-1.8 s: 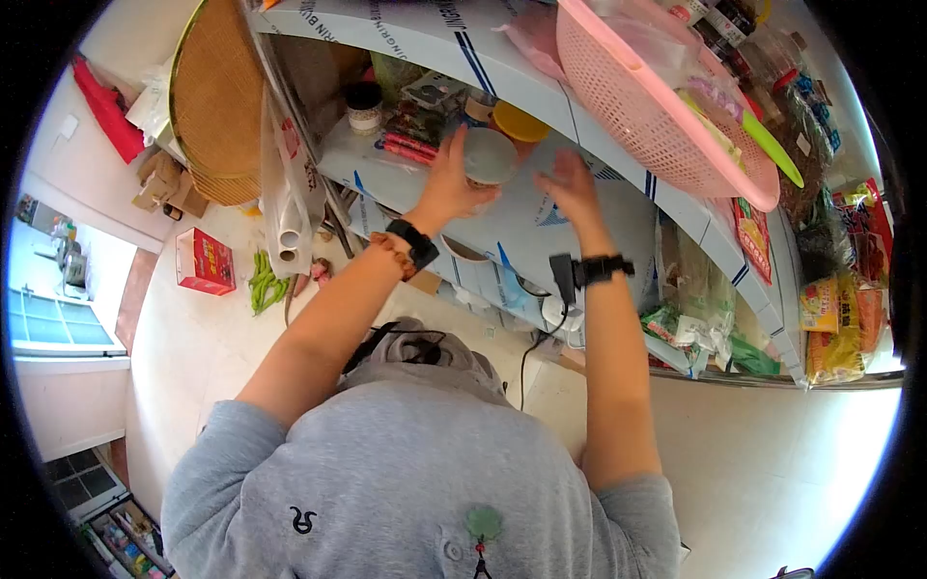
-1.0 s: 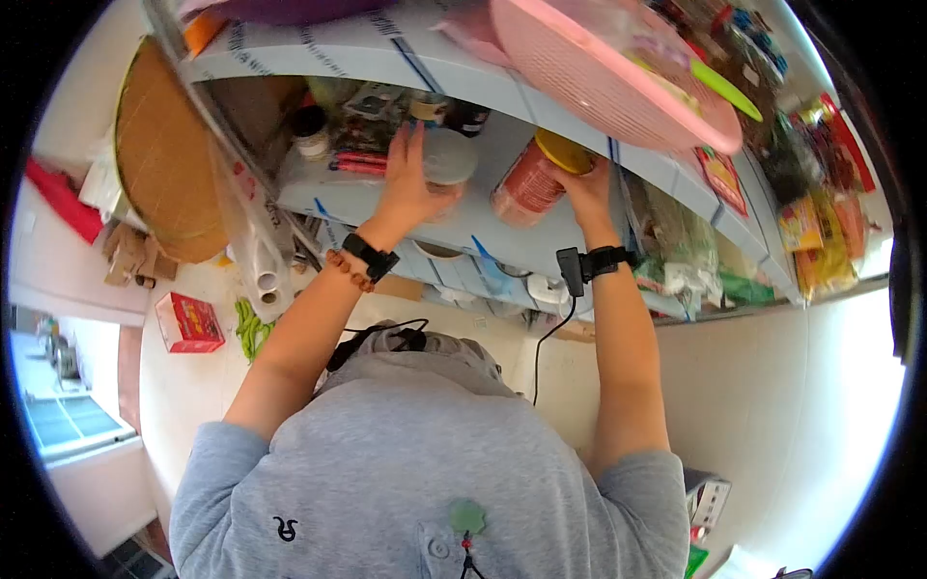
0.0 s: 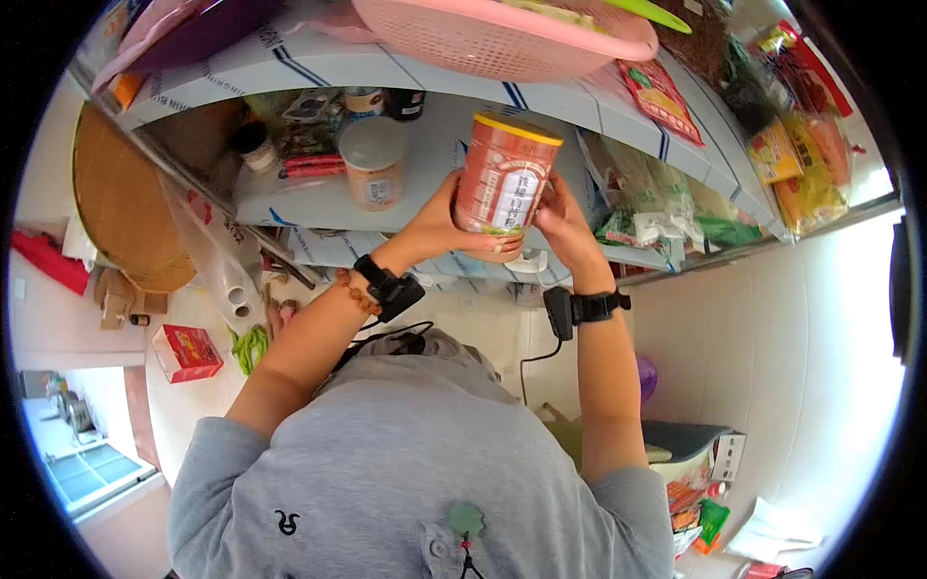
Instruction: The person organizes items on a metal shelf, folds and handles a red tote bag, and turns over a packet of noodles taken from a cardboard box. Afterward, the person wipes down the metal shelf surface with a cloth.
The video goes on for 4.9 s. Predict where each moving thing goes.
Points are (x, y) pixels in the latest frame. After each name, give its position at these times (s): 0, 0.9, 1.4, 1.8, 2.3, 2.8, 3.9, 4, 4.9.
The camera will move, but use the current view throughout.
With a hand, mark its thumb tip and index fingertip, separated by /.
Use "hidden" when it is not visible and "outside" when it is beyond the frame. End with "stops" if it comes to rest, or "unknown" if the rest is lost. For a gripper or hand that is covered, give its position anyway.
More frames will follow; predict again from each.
red can with yellow lid: (504, 184) (438, 129) (434, 133) (434, 133) (434, 133) (434, 133) (408, 107) (406, 102) (388, 107)
black jar: (406, 103) (406, 103) (406, 103) (406, 103) (490, 124) (495, 148) (470, 161) (470, 161) (484, 145)
left hand: (497, 241)/(485, 170) (364, 199)/(325, 155) (380, 187)/(346, 139) (377, 188)/(343, 140) (383, 188)/(350, 138) (387, 189)/(355, 143) (382, 192)/(344, 143) stops
right hand: (537, 209)/(535, 165) (422, 147)/(454, 116) (484, 105)/(495, 73) (494, 76)/(501, 54) (543, 112)/(539, 94) (526, 142)/(505, 111) (399, 82)/(407, 46) (391, 53)/(402, 21) (487, 149)/(501, 114)

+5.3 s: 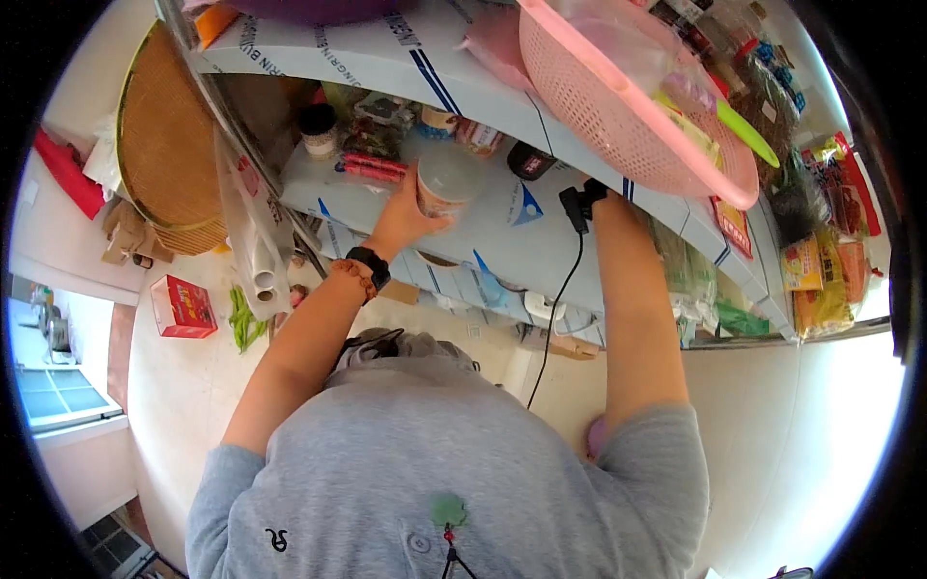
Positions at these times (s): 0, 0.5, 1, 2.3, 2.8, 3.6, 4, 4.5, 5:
clear jar with pale lid: (449, 181) (448, 183) (455, 186) (558, 188) (558, 188) (558, 188) (558, 188) hidden hidden
red seasoning packet: (731, 226) (731, 226) (731, 226) (731, 226) (731, 226) (731, 226) (731, 226) (743, 200) (734, 156)
left hand: (448, 219)/(420, 159) (448, 220)/(421, 159) (453, 227)/(436, 166) (472, 267)/(481, 247) (581, 245)/(587, 251) (620, 299)/(633, 267) (567, 300)/(554, 299) (524, 303)/(536, 284) (500, 296)/(512, 279)
right hand: (561, 145)/(584, 122) (540, 139)/(564, 115) (459, 212)/(470, 145) (590, 180)/(597, 173) (576, 254)/(594, 229) (633, 274)/(609, 254) (769, 255)/(777, 245) (763, 205)/(764, 207) (744, 159)/(741, 158)

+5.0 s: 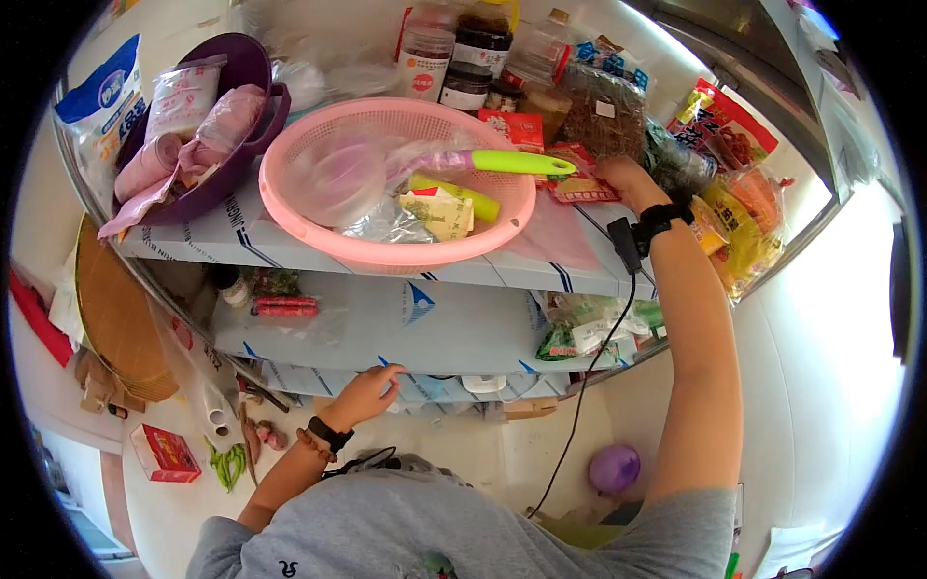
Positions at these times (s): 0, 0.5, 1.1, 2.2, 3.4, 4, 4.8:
red seasoning packet: (579, 174) (628, 122) (416, 150) (424, 151) stops
pink plastic colander: (398, 184) (398, 184) (393, 181) (400, 168) (391, 162) (407, 182) (403, 162)
pink plastic sheet: (547, 236) (547, 236) (547, 236) (547, 236) (393, 232) (365, 232) (454, 216)
left hand: (397, 390)/(403, 372) (392, 388)/(401, 371) (403, 310)/(422, 268) (308, 213)/(285, 166) (459, 270)/(473, 239) (473, 325)/(492, 298) (276, 251)/(285, 235)
right hand: (590, 171)/(588, 171) (649, 125)/(657, 107) (424, 119)/(414, 99) (510, 170)/(489, 165) (505, 135)/(485, 132) (496, 169)/(480, 171) (576, 291)/(580, 266)

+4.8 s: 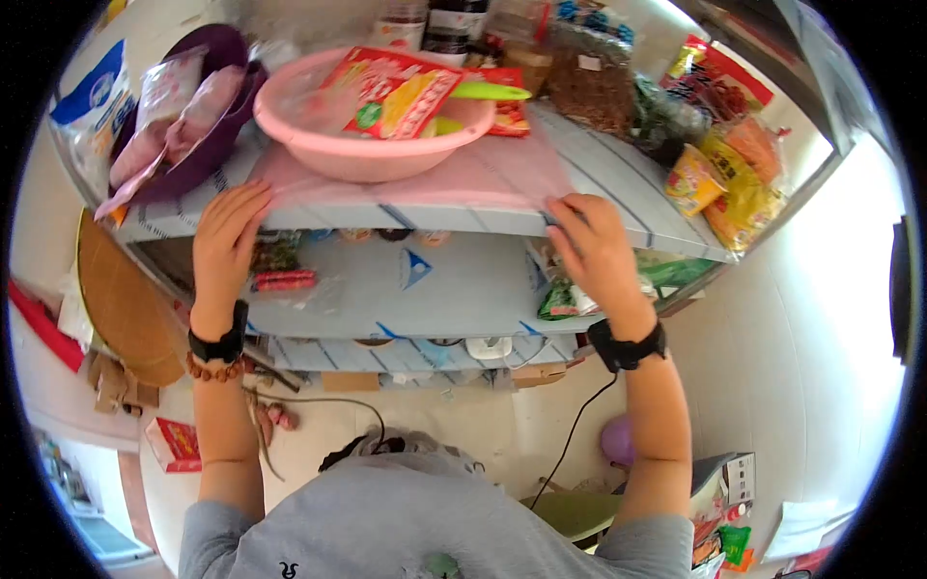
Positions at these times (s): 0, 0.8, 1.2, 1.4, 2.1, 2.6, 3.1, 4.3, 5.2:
left hand: (257, 211)/(265, 195) (561, 398)/(576, 401) (514, 540)/(541, 535) (504, 552)/(529, 553) outside outside outside outside outside
right hand: (559, 232)/(560, 205) (564, 420)/(589, 415) outside outside outside outside outside outside outside

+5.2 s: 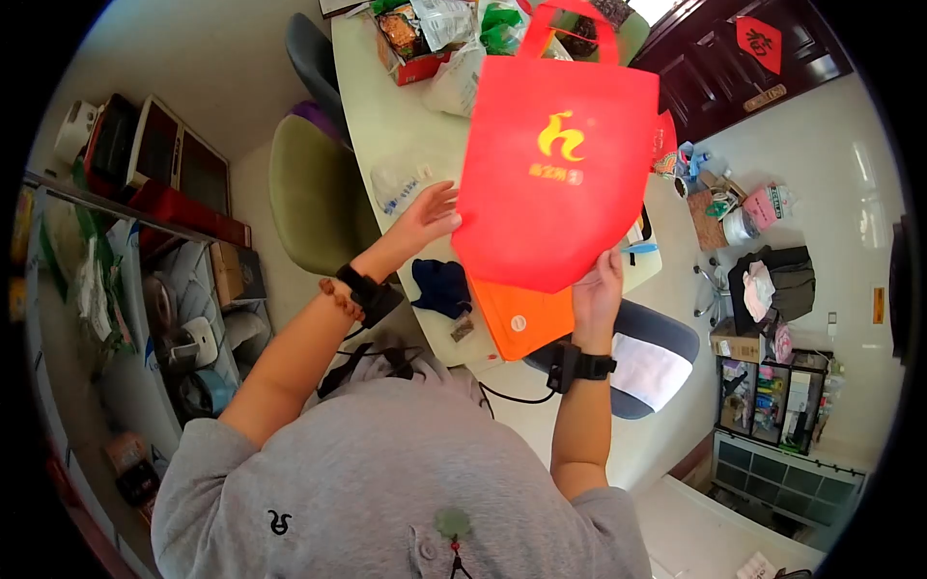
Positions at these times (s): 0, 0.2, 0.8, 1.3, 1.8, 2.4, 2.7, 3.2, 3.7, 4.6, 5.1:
navy blue cloth: (440, 287) (440, 287) (422, 292) (319, 267) (316, 301) (386, 319) (393, 337) (262, 413) (236, 343) (255, 349) (416, 257)
red tote bag: (555, 166) (512, 182) (317, 233) (380, 275) (294, 276) (358, 273) (354, 271) (275, 308) (259, 360) (286, 376) (271, 337)
left hand: (456, 217)/(453, 183) (447, 217)/(441, 182) (287, 282)/(270, 258) (337, 348)/(328, 311) (282, 353)/(256, 317) (292, 407)/(281, 365) (276, 372)/(247, 339) (224, 365)/(198, 337) (216, 411)/(191, 378) (240, 458)/(214, 398) (233, 406)/(228, 384)
right hand: (609, 250)/(606, 229) (567, 272)/(565, 256) (429, 289)/(424, 272) (329, 273)/(315, 249) (338, 308)/(322, 285) (389, 259)/(358, 261) (369, 297)/(360, 278) (273, 401)/(260, 389) (254, 317)/(238, 297) (254, 319)/(254, 308) (431, 205)/(448, 186)

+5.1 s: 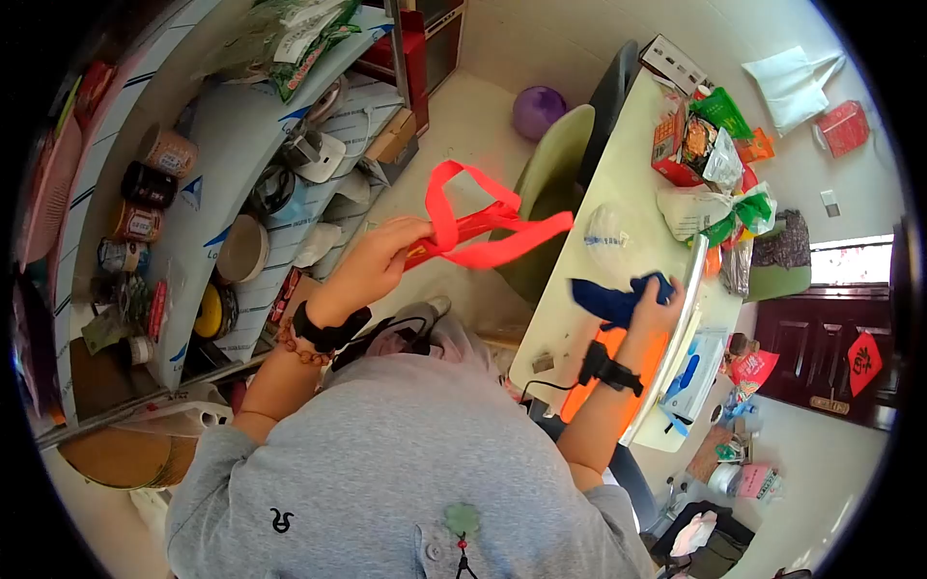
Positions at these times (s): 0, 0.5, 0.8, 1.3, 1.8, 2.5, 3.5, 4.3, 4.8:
navy blue cloth: (618, 298) (617, 324) (617, 324) (617, 324) (617, 324) hidden hidden hidden hidden
red tote bag: (463, 232) (479, 228) (446, 277) (459, 279) (446, 218) (381, 106) (404, 134) (417, 147) (416, 144)
left hand: (408, 246)/(438, 229) (422, 254)/(446, 244) (433, 256)/(443, 237) (453, 270)/(457, 236) (287, 193)/(293, 177) (251, 93)/(257, 67) (398, 141)/(403, 140) (412, 162)/(415, 159) (411, 161)/(416, 157)
right hand: (656, 279)/(671, 279) (567, 256)/(555, 244) (462, 260)/(453, 246) (474, 258)/(464, 245) (583, 260)/(579, 251) (545, 141)/(537, 137) (452, 142)/(456, 146) (458, 154)/(461, 155) (449, 153)/(451, 153)

